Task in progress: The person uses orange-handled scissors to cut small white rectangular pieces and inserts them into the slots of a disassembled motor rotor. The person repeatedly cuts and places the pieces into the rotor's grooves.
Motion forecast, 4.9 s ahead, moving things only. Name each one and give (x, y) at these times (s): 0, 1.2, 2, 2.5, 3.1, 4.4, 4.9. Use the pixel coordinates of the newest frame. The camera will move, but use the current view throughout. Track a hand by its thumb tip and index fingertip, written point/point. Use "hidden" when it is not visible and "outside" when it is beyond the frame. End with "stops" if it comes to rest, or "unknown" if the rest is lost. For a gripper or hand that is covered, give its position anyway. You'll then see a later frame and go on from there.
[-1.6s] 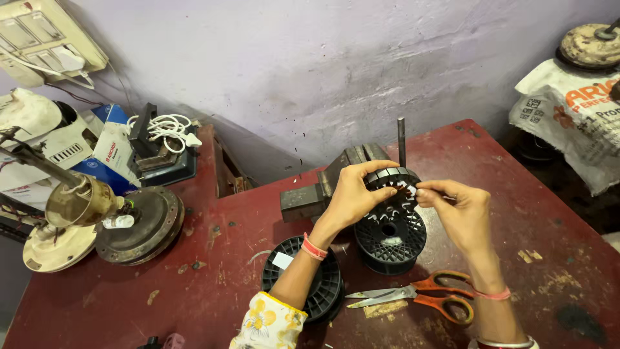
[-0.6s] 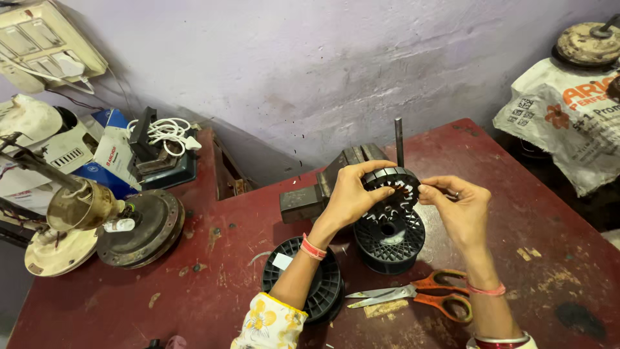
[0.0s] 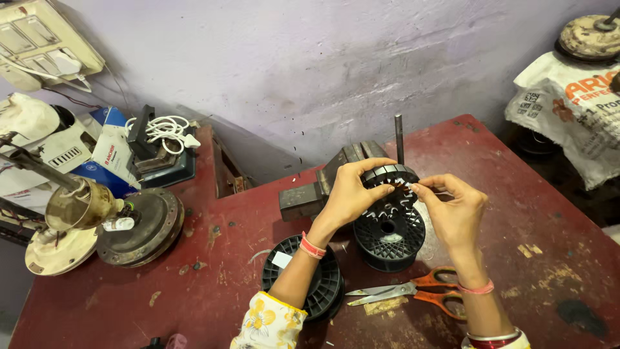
left hand: (391, 190)/(394, 164) (389, 189)/(393, 164) (391, 189)/(392, 163) (370, 156)/(383, 151) (368, 158)/(382, 155) (389, 219)/(387, 205) (323, 237)/(318, 212)
right hand: (417, 183)/(421, 180) (416, 184)/(419, 183) (417, 185)/(419, 182) (420, 180)/(423, 175) (392, 200)/(400, 192) (411, 226)/(408, 224) (406, 212)/(400, 214)

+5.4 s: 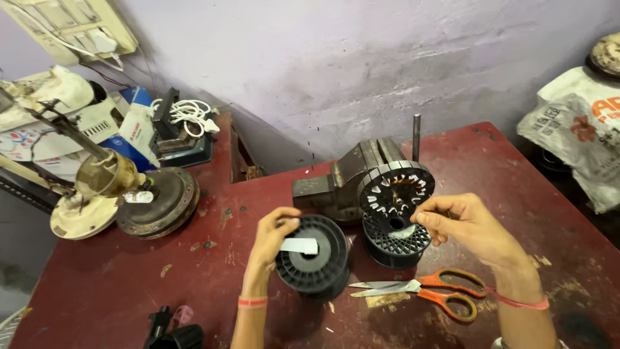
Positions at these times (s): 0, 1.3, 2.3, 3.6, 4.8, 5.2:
black plastic spool with radial ribs: (311, 255) (308, 250) (312, 243) (309, 246) (302, 242) (289, 275)
white paper strip: (298, 246) (321, 180) (315, 185) stops
left hand: (299, 223)/(300, 215) (321, 182)/(312, 176) (286, 224)/(284, 221) (302, 228)/(293, 206) (316, 230)/(307, 200) (279, 245)/(258, 252)
right hand: (423, 219)/(417, 223) (409, 225)/(404, 228) (418, 213)/(409, 221) (362, 275)/(355, 260) (337, 304)/(334, 307) (395, 280)/(392, 288)

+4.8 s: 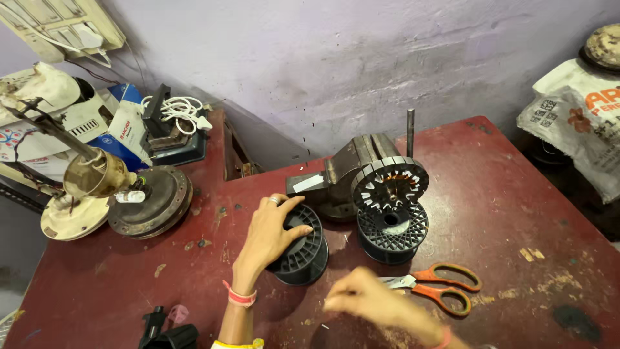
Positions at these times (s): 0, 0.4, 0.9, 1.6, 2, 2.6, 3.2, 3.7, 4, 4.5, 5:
black plastic spool with radial ribs: (294, 242) (283, 275) (284, 270) (285, 255) (292, 262) (289, 262) (289, 257) stops
left hand: (308, 230)/(299, 199) (271, 246)/(251, 253) (271, 238)/(271, 225) (254, 250)/(237, 243) (273, 229)/(270, 210) (277, 268)/(270, 249) (389, 199)/(402, 179) (393, 204)/(392, 195) (383, 197)/(384, 189) (379, 208)/(386, 191) (376, 202)/(381, 185)
right hand: (330, 304)/(328, 306) (388, 279)/(385, 287) (398, 285)/(397, 290) (412, 265)/(408, 270) (408, 266)/(403, 272) (434, 233)/(430, 227) (404, 217)/(420, 189) (415, 213)/(416, 205) (417, 173)/(419, 169) (364, 155)/(365, 148) (371, 152)/(371, 148)

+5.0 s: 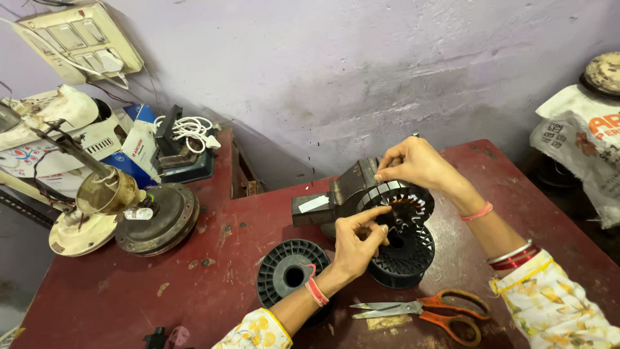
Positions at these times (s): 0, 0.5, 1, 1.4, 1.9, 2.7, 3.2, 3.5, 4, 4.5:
left hand: (385, 227)/(390, 210) (393, 207)/(371, 160) (389, 215)/(374, 166) (390, 223)/(373, 166) (383, 222)/(371, 171) (386, 225)/(384, 190) (397, 222)/(390, 218) (393, 217)/(388, 216) (393, 217)/(387, 220) (392, 216)/(392, 213)
right hand: (380, 177)/(380, 172) (388, 176)/(389, 172) (402, 166)/(407, 159) (408, 183)/(412, 177) (414, 210)/(417, 204) (408, 239)/(410, 230) (437, 230)/(437, 222) (432, 194)/(432, 187) (377, 171)/(380, 164) (384, 170)/(386, 166)

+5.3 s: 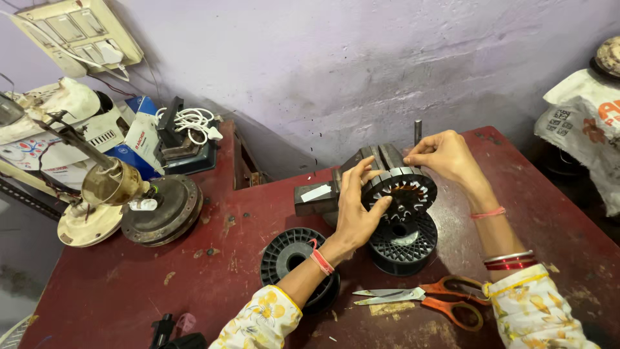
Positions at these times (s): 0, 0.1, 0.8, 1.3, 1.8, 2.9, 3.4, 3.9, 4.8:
left hand: (389, 200)/(371, 157) (387, 202)/(372, 157) (385, 211)/(376, 163) (384, 212)/(375, 160) (384, 215)/(376, 159) (385, 215)/(380, 158) (390, 211)/(380, 166) (395, 193)/(379, 165) (406, 254)/(394, 240)
right hand: (410, 159)/(412, 155) (412, 157)/(416, 153) (414, 155)/(417, 148) (417, 190)/(420, 180) (421, 197)/(425, 188) (422, 206)/(427, 197) (418, 231)/(420, 224) (416, 234)/(420, 226) (414, 237)/(417, 227)

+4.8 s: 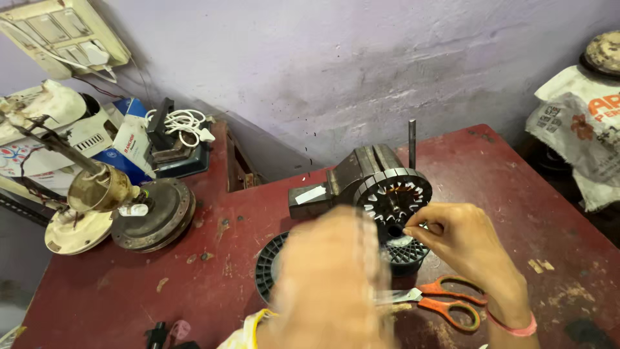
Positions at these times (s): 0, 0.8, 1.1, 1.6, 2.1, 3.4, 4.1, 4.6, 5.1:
left hand: (397, 250)/(384, 237) (405, 324)/(407, 309) (402, 309)/(409, 292) (383, 225)/(394, 198) (397, 215)/(395, 199) (382, 193)/(370, 192) (369, 174)/(370, 151) (367, 183)/(367, 153) (370, 186)/(361, 158)
right hand: (406, 231)/(409, 222) (406, 231)/(411, 223) (404, 232)/(407, 223) (403, 239)/(404, 229) (398, 235)/(401, 222) (377, 163)/(379, 156) (395, 156)/(399, 148) (400, 169)/(403, 163) (406, 202)/(407, 195)

